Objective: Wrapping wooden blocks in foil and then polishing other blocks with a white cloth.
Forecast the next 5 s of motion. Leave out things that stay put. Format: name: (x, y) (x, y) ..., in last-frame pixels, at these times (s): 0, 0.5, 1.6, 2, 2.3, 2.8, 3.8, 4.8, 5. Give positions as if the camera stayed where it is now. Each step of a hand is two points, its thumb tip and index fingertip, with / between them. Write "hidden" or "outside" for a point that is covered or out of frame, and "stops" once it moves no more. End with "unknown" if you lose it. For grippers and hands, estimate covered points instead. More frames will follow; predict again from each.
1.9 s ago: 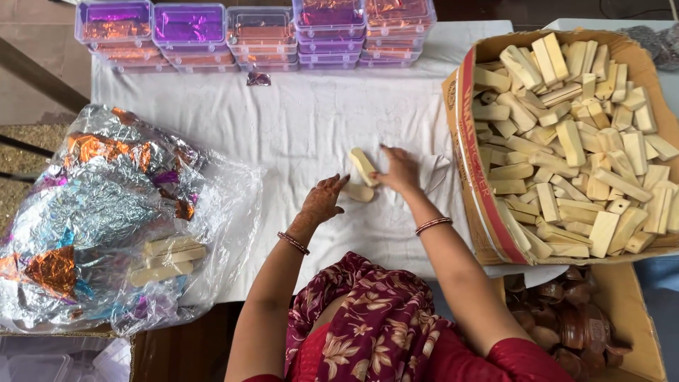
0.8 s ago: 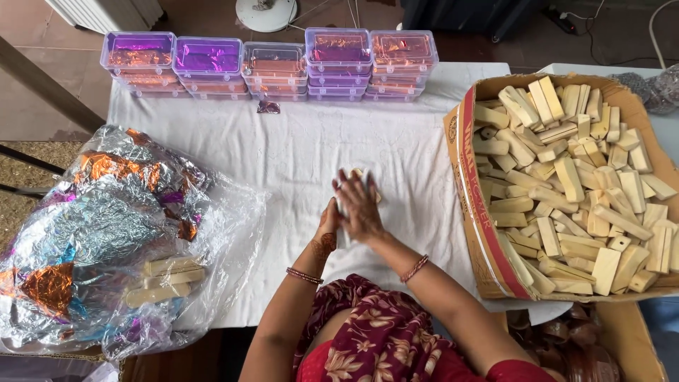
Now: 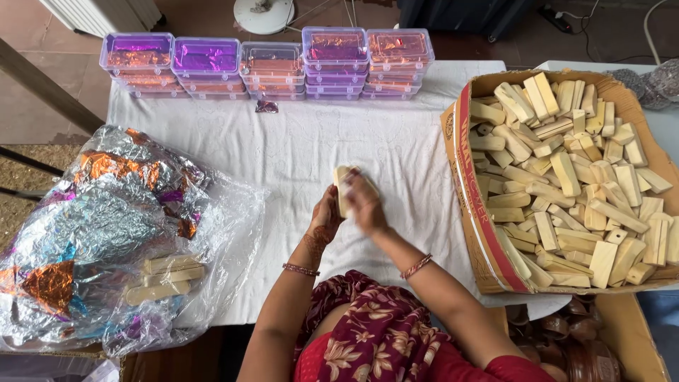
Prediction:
white cloth: (355, 193) (340, 197) (340, 217) (352, 202) (351, 213) (358, 182) (369, 192) (370, 181) (357, 194)
pale wooden block: (344, 189) hidden (326, 196) (339, 199) (344, 213) (350, 209) (331, 211) hidden hidden
pale wooden block: (367, 186) (367, 186) hidden hidden hidden hidden hidden (353, 216) hidden
left hand: (336, 192)/(345, 185) (334, 194)/(346, 196) (318, 196)/(324, 189) (338, 193)/(341, 186) (338, 196)/(349, 195) (341, 195)/(353, 191) (356, 218)/(354, 192) (356, 197)/(360, 191) (348, 194)/(359, 189)
right hand: (346, 189)/(348, 178) (339, 199)/(337, 184) (337, 212)/(334, 197) (350, 185)/(349, 168) (347, 183)/(345, 181) (355, 181)/(353, 180) (376, 168)/(382, 168) (363, 183)/(364, 174) (343, 208)/(346, 184)

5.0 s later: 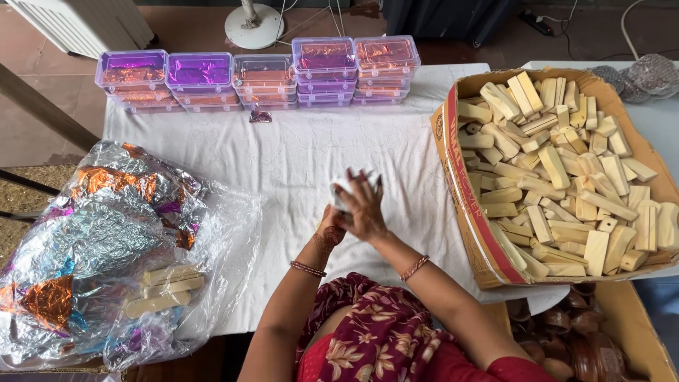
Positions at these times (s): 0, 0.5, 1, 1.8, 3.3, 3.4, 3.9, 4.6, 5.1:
white cloth: (348, 189) (347, 199) (363, 199) (374, 199) (374, 173) (382, 169) (372, 169) (353, 196) (368, 202)
pale wooden block: hidden hidden hidden (407, 185) (378, 205) (374, 206) (379, 203) (375, 179) (379, 201)
left hand: (341, 192)/(352, 188) (353, 195)/(361, 192) (360, 194)/(370, 188) (367, 194)/(370, 187) (358, 196)/(364, 194) (356, 195)/(363, 193) (364, 191)/(366, 192) (344, 190)/(354, 183) (337, 202)/(333, 188)
right hand: (336, 205)/(338, 181) (351, 205)/(352, 181) (369, 196)/(368, 180) (376, 202)/(373, 188) (368, 178)/(369, 160) (364, 179)/(364, 159) (374, 169)/(370, 156) (354, 198)/(350, 180) (367, 188)/(365, 173)

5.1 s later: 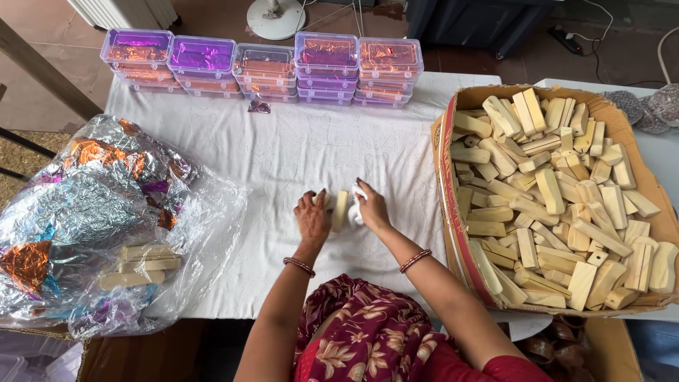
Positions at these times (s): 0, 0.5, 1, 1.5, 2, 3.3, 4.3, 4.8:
white cloth: (356, 207) (351, 176) (353, 178) (330, 198) (339, 194) (362, 192) (371, 197) (373, 176)
pale wooden block: (319, 204) (346, 207) (346, 205) (340, 184) (343, 188) (332, 209) stops
left hand: (326, 203)/(324, 189) (342, 194)/(351, 194) (339, 196)/(348, 192) (325, 186)/(339, 184) (325, 194)/(340, 189) (338, 243)/(330, 249) (270, 306)/(274, 300) (283, 305)/(285, 289)
right hand: (357, 193)/(357, 177) (352, 177)/(351, 166) (351, 177)/(348, 171) (329, 206)/(332, 180) (336, 208)/(333, 186) (359, 193)/(364, 179) (374, 183)/(372, 171) (371, 180)/(376, 166)

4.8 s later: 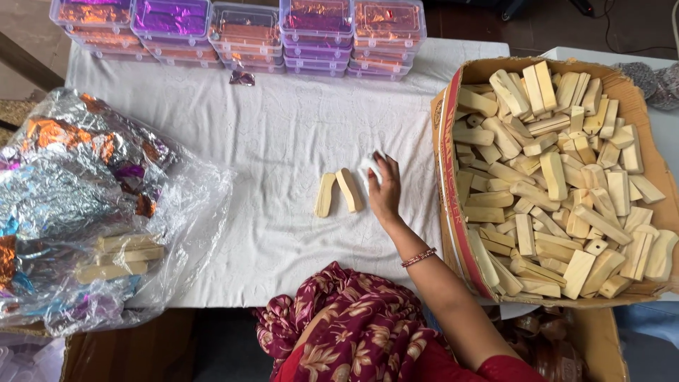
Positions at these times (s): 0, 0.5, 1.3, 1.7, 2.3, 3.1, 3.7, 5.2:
white cloth: (370, 169) (347, 189) (362, 175) (352, 185) (364, 181) (349, 208) (362, 181) (370, 176)
pale wooden block: (325, 195) (325, 195) (341, 194) (343, 196) (346, 200) (323, 192) (341, 202) (334, 194)
pale wooden block: (348, 190) (348, 190) (349, 206) (352, 207) (358, 208) (346, 192) (352, 214) (350, 193)
left hand: (277, 306)/(279, 288) (273, 295)/(269, 269) (346, 193)/(352, 191) (337, 181)/(349, 188) (349, 189)/(353, 183) (317, 186)/(328, 184) (337, 194)/(349, 187) (325, 187)/(342, 183)
right hand: (368, 174)/(373, 158) (349, 198)/(354, 176) (362, 170)/(368, 167) (346, 182)/(351, 166) (371, 175)/(369, 154) (352, 204)/(360, 182) (352, 170)/(371, 137) (366, 185)/(360, 174)

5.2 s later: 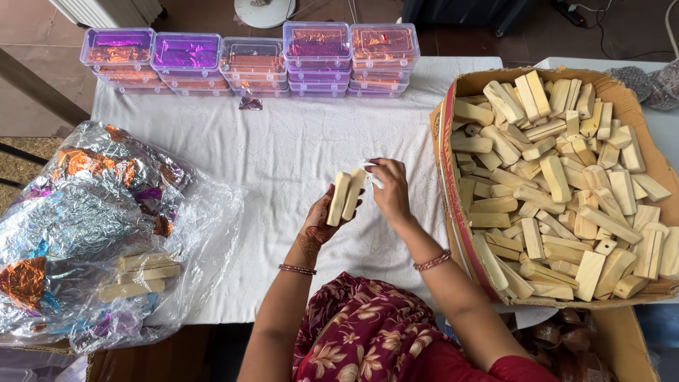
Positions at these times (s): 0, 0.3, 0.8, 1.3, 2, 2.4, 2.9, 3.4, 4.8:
white cloth: (371, 175) (359, 182) (345, 191) (344, 185) (365, 186) (364, 195) (357, 194) (352, 195) (358, 194)
pale wooden block: (338, 198) (343, 217) (338, 205) (333, 194) (344, 192) stops
pale wooden block: (353, 194) hidden hidden hidden (347, 198) stops
left hand: (329, 188)/(345, 185) (337, 193)/(353, 195) (341, 207)/(333, 174) (340, 209)/(322, 174) (347, 214)/(325, 177) (344, 216)/(318, 177) (343, 216)/(319, 179) (340, 221)/(319, 181) (342, 214)/(321, 179)
right hand: (368, 184)/(361, 174) (335, 202)/(340, 177) (341, 200)/(344, 186) (339, 197)/(337, 181) (356, 179)/(356, 177) (353, 176)/(354, 168) (355, 179)/(352, 173) (349, 184)/(345, 182) (352, 179)/(355, 171)

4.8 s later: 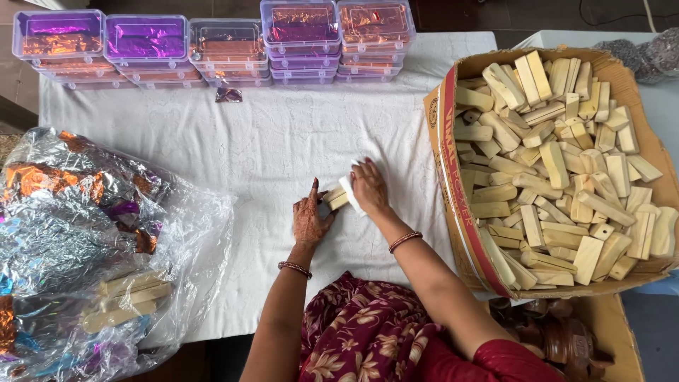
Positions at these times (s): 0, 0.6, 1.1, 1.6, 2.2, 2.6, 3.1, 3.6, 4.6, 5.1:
white cloth: (353, 192) (336, 191) (346, 183) (355, 179) (367, 188) (335, 206) (340, 203) hidden hidden (346, 192)
pale wooden block: (335, 193) (333, 193) (331, 193) (335, 191) (350, 187) (344, 191) (338, 197) (333, 202) stops
pale wooden block: (341, 201) (338, 200) (337, 199) (341, 197) (354, 192) (350, 197) (344, 203) (340, 208) (340, 204) (336, 203)
left hand: (337, 214)/(313, 179) (335, 218)/(313, 178) (335, 215)/(312, 178) (336, 212)/(313, 177) (350, 200)/(347, 175) (321, 198)/(333, 197) (329, 197)/(339, 196) (324, 197)/(333, 194) (320, 195)/(328, 191) (318, 194)/(325, 188)
right hand: (346, 176)/(348, 167) (341, 183)/(333, 175) (338, 175)/(337, 170) (350, 172)/(347, 163) (367, 174)/(366, 161) (326, 196)/(327, 175) (331, 198)/(331, 177) (333, 192)/(333, 173) (348, 188)/(340, 173) (345, 191)/(336, 175)

